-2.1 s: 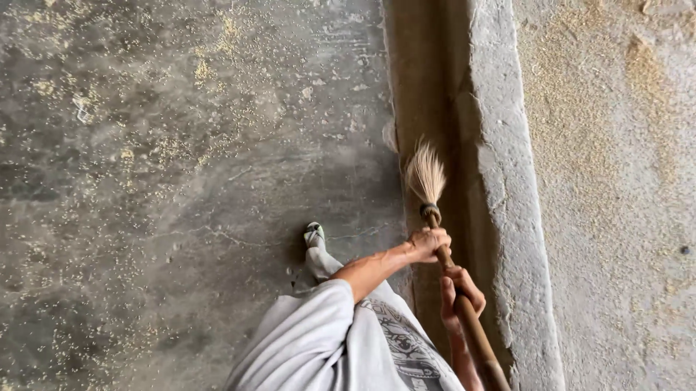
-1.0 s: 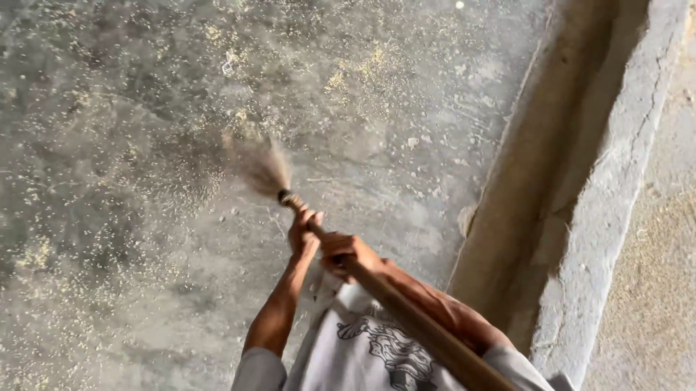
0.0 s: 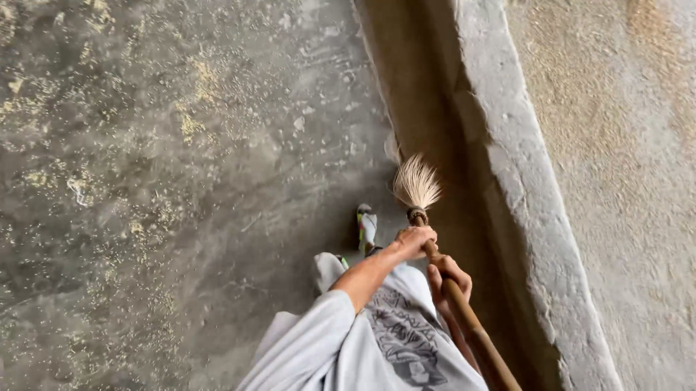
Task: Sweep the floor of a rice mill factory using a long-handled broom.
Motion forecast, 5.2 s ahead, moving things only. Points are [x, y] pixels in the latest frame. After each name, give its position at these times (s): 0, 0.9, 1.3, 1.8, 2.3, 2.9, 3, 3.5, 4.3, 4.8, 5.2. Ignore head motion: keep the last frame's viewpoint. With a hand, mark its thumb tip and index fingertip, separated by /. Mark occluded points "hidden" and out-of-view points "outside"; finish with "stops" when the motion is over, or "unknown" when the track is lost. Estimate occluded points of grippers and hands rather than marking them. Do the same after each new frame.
long-handled straw broom: [435, 258] [264, 232] [348, 127] [453, 170] [327, 102] [176, 121] [181, 92] [341, 37] [272, 18] [193, 13] outside
left hand: [435, 249]/[431, 243] [243, 218]/[241, 226] [334, 108]/[327, 109] [443, 174]/[445, 168] [335, 101]/[329, 100] [171, 121]/[166, 127] [178, 90]/[172, 95] [359, 55]/[354, 49] [275, 20]/[269, 23] [186, 20]/[181, 26] outside
right hand: [430, 265]/[433, 273] [274, 251]/[280, 242] [355, 141]/[368, 144] [457, 158]/[459, 170] [311, 93]/[326, 95] [161, 112]/[171, 104] [173, 91]/[176, 74] outside/[314, 12] [260, 13]/[267, 7] [202, 3]/outside outside

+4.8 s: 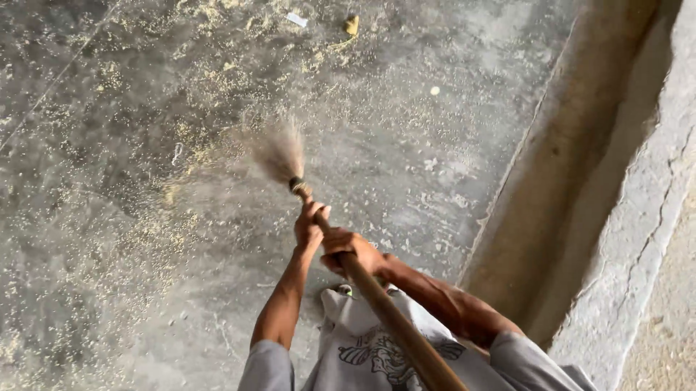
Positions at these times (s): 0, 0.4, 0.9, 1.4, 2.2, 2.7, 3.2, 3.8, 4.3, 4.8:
long-handled straw broom: [328, 232] [494, 255] [491, 336] [401, 182] [433, 90] [495, 197] [474, 99] [464, 31] [600, 79] [563, 48]
left hand: [329, 208]/[322, 206] [497, 230]/[490, 223] [491, 331]/[488, 320] [407, 173]/[402, 172] [445, 81]/[440, 79] [494, 216]/[495, 209] [476, 100]/[471, 100] [450, 30]/[442, 29] [592, 102]/[591, 96] [556, 75]/[552, 72]
right hand: [328, 267]/[336, 261] [488, 270]/[492, 281] [508, 322]/[505, 334] [391, 185]/[403, 185] [416, 79]/[427, 84] [500, 162]/[497, 170] [471, 93]/[480, 92] [483, 30]/[489, 21] [621, 33]/[624, 41] [574, 5]/[577, 12]

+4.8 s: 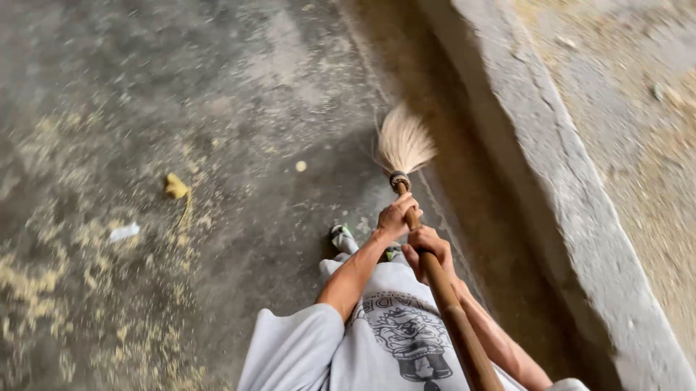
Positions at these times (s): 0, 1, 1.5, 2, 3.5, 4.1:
long-handled straw broom: [418, 230] [267, 214] [417, 209] [365, 125] [394, 94] [222, 94]
left hand: [422, 213]/[415, 210] [266, 180]/[258, 183] [427, 202]/[422, 196] [371, 113]/[364, 114] [408, 108]/[402, 103] [227, 93]/[224, 98]
right hand: [405, 244]/[416, 252] [250, 253]/[264, 255] [402, 212]/[406, 222] [348, 127]/[361, 130] [378, 68]/[381, 79] [207, 94]/[212, 84]

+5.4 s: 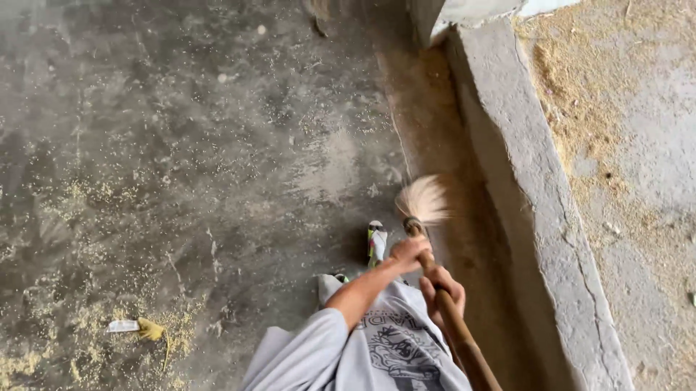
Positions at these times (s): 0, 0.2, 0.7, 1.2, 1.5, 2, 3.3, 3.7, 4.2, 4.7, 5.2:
long-handled straw broom: [432, 272] [403, 225] [301, 270] [344, 160] [437, 155] [383, 141] [322, 43] [357, 50] [258, 93] outside [389, 4]
left hand: [432, 257]/[429, 252] [408, 212]/[401, 211] [287, 251]/[285, 255] [331, 138]/[324, 140] [435, 147]/[427, 145] [387, 142]/[380, 141] [336, 46]/[329, 47] [363, 64]/[357, 66] [255, 101]/[245, 103] outside [397, 25]/[389, 26]
right hand: [421, 278]/[429, 289] [392, 237]/[404, 241] [317, 290]/[313, 283] [359, 188]/[368, 177] [436, 155]/[441, 162] [361, 123]/[370, 133] [300, 32]/[307, 38] [334, 18]/[341, 25] [259, 84]/[256, 79] outside outside

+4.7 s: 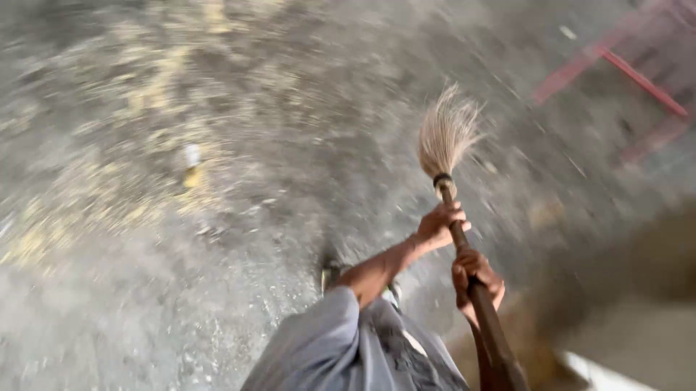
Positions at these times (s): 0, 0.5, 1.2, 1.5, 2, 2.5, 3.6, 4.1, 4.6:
long-handled straw broom: [461, 241] [518, 311] [366, 161] [301, 146] [446, 108] [532, 176] [444, 51] [558, 82] [526, 79]
left hand: [466, 222]/[461, 217] [515, 308]/[509, 299] [367, 159]/[366, 158] [297, 140]/[294, 143] [455, 109]/[451, 106] [524, 196]/[521, 191] [426, 60]/[419, 62] [555, 103]/[548, 100] [527, 97]/[524, 96]
right hand: [457, 264]/[465, 275] [532, 315]/[524, 321] [361, 165]/[368, 160] [300, 148]/[311, 143] [434, 95]/[439, 96] [544, 144]/[541, 152] [483, 47]/[487, 35] [565, 50]/[567, 56] [541, 33]/[538, 34]

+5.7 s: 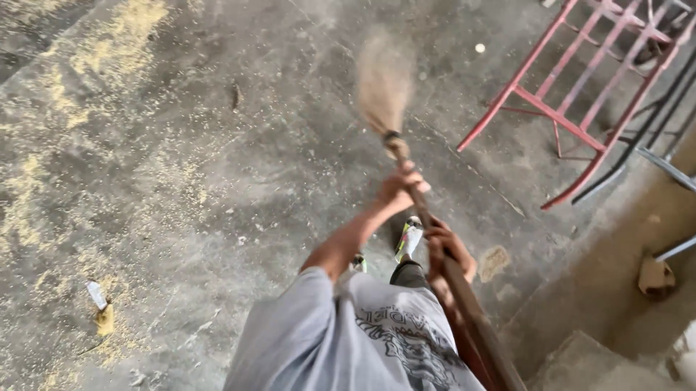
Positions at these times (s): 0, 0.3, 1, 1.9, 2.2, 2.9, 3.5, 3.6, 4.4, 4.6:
long-handled straw broom: [426, 219] [480, 232] [370, 156] [524, 129] [478, 115] [276, 64] outside outside outside outside
left hand: [421, 186]/[419, 186] [473, 226]/[471, 221] [356, 150]/[349, 149] [504, 137]/[508, 130] [463, 128]/[467, 123] [261, 77]/[257, 75] outside outside [344, 0]/[339, 2] [296, 1]/[291, 8]
right hand: [435, 236]/[429, 240] [499, 243]/[492, 243] [397, 155]/[397, 152] [553, 114]/[548, 119] [498, 93]/[493, 96] [273, 31]/[274, 29] outside outside outside outside

